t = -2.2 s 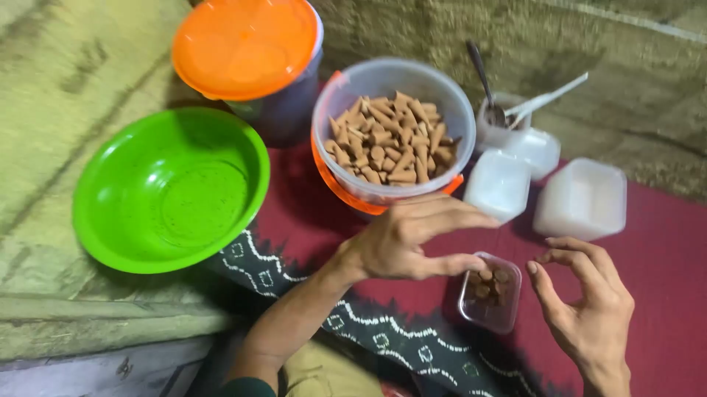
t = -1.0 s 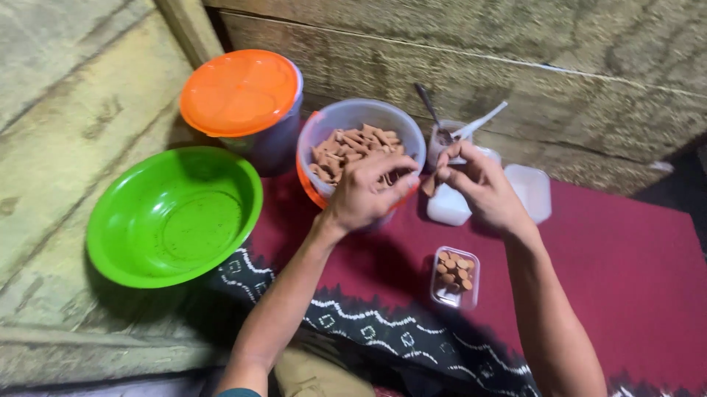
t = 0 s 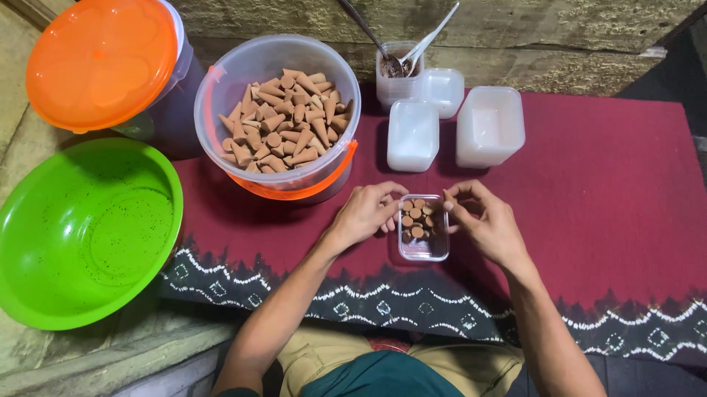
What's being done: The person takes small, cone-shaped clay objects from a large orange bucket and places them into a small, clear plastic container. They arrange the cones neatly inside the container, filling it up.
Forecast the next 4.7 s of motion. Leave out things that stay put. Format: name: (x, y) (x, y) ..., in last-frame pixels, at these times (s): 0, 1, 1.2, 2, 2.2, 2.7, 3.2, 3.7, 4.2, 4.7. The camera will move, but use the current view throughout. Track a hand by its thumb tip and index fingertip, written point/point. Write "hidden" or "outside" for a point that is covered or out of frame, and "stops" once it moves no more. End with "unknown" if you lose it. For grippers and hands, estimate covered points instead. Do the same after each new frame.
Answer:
small brown clay cone: hidden (438, 222) (429, 229) (445, 225) (451, 218) (435, 224) (430, 236) stops
left hand: (399, 205)/(409, 196) (413, 220)/(418, 180) (408, 243)/(420, 183) (405, 256)/(427, 189) (409, 258)/(427, 187) (410, 232)/(423, 191) (412, 239)/(426, 196) (409, 268)/(432, 194) stops
right hand: (445, 204)/(446, 195) (444, 228)/(436, 211) (434, 235)/(433, 222) (449, 234)/(442, 216) (452, 223)/(445, 215) (449, 225)/(439, 223) (437, 240)/(434, 230) (442, 241)/(436, 228) (441, 243)/(438, 232) (439, 241)/(440, 233)

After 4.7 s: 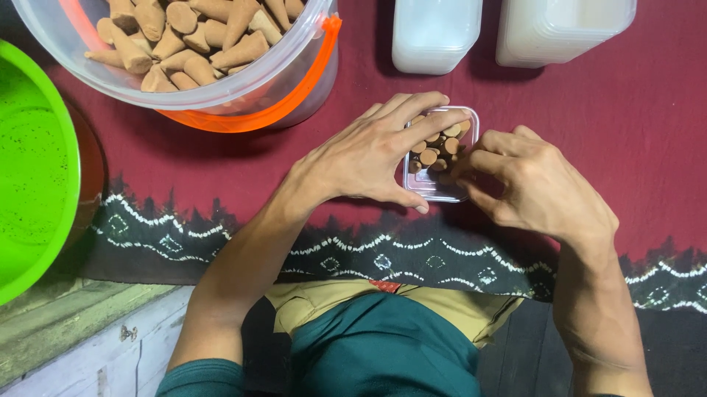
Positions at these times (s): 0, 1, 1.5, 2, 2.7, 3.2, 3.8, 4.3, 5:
left hand: (423, 218)/(465, 117) (423, 219)/(465, 118) (422, 220)/(466, 118) (423, 220)/(464, 119) (423, 219)/(464, 118) (422, 218)/(465, 115) (421, 221)/(463, 113) (422, 225)/(465, 113) outside
right hand: (464, 186)/(466, 175) (462, 185)/(465, 172) (464, 186)/(464, 171) (463, 191)/(468, 177) (456, 189)/(472, 182) (462, 186)/(474, 180) (462, 191)/(468, 177) (466, 188)/(465, 169) (257, 3)/outside

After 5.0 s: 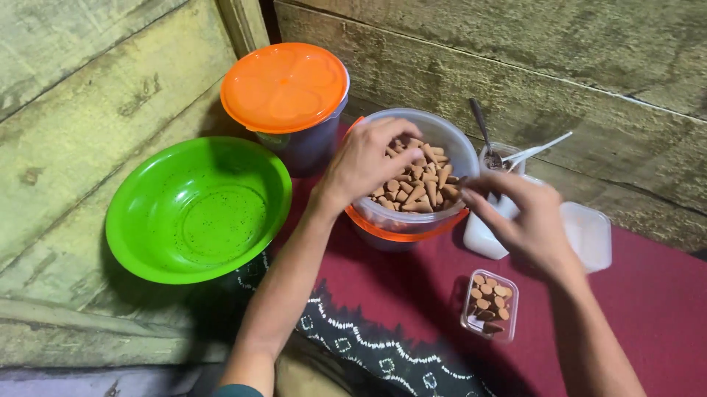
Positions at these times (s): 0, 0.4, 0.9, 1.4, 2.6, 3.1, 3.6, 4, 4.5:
small brown clay cone: hidden hidden (441, 160) (515, 279) (505, 324) (503, 324) (502, 323) (498, 325) (495, 325)
left hand: (419, 152)/(423, 137) (400, 163)/(401, 158) (408, 155)/(408, 151) (519, 286)/(526, 274) (479, 345)/(515, 286) stops
right hand: (462, 197)/(463, 187) (427, 153)/(428, 149) (450, 165)/(451, 153) (520, 271)/(523, 260) (511, 331)/(519, 321) (506, 330)/(511, 317) (504, 328)/(504, 314) (499, 329)/(502, 319) (495, 334)/(500, 322)

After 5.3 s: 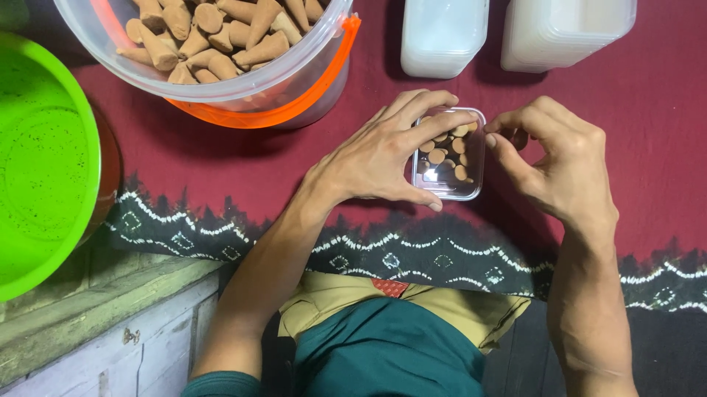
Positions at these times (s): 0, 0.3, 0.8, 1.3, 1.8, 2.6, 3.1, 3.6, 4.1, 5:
small brown clay cone: hidden hidden hidden hidden hidden hidden outside outside (462, 109) (460, 163)
left hand: (437, 215)/(474, 117) (437, 214)/(473, 118) (447, 169)/(451, 102) (200, 60)/(162, 1) outside outside outside outside (421, 123)/(422, 125) (450, 154)/(456, 140)
right hand: (491, 133)/(495, 131) (488, 134)/(488, 131) (483, 136)/(486, 131) (369, 54)/(370, 47) outside outside outside outside (495, 108)/(484, 86) (464, 177)/(470, 157)

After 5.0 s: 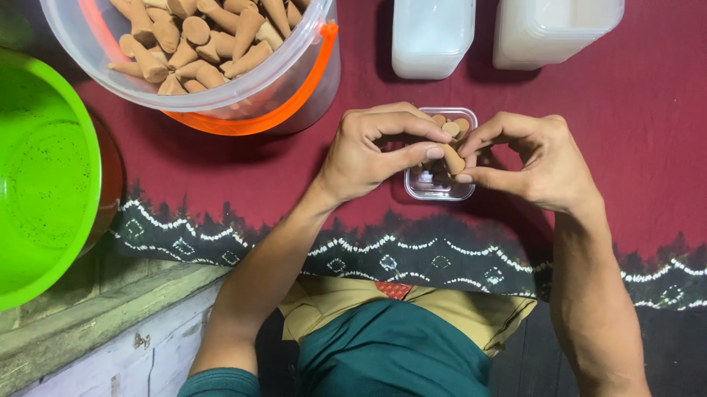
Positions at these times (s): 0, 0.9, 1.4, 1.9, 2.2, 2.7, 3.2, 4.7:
small brown clay cone: (453, 160) (458, 156) (460, 156) (457, 157) (436, 178) (440, 171) (440, 171) hidden
left hand: (441, 150)/(446, 136) (446, 160)/(439, 157) (442, 154)/(447, 141) (440, 153)/(444, 143) (437, 171)/(438, 175) (435, 175)/(438, 175) (435, 173)/(439, 176) (437, 172)/(437, 170)
right hand: (458, 174)/(464, 153) (472, 157)/(477, 141) (475, 161)/(475, 144) (468, 167)/(474, 154) (476, 121)/(481, 124) (469, 125)/(474, 126) stops

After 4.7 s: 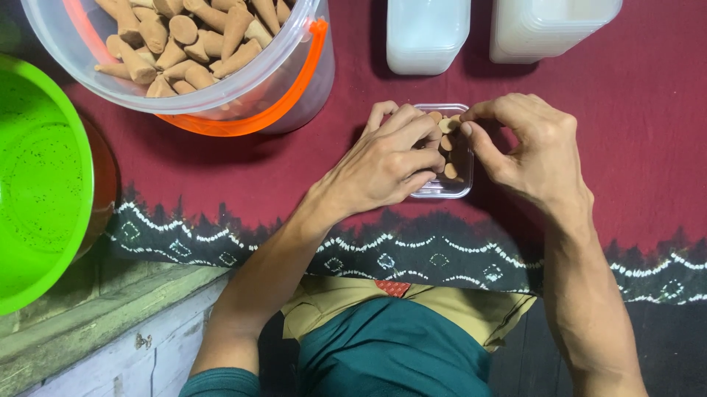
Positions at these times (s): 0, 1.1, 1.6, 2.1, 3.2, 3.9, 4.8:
left hand: (435, 168)/(435, 165) (439, 182)/(449, 171) (440, 181)/(450, 172) (438, 178)/(442, 175) (437, 181)/(442, 171) (439, 180)/(447, 167) (179, 159)/(174, 127)
right hand: (466, 122)/(470, 120) (463, 191)/(457, 134) (465, 186)/(455, 127) (465, 170)/(458, 122) (463, 174)/(454, 126) (464, 160)/(462, 123) (459, 122)/(457, 114)

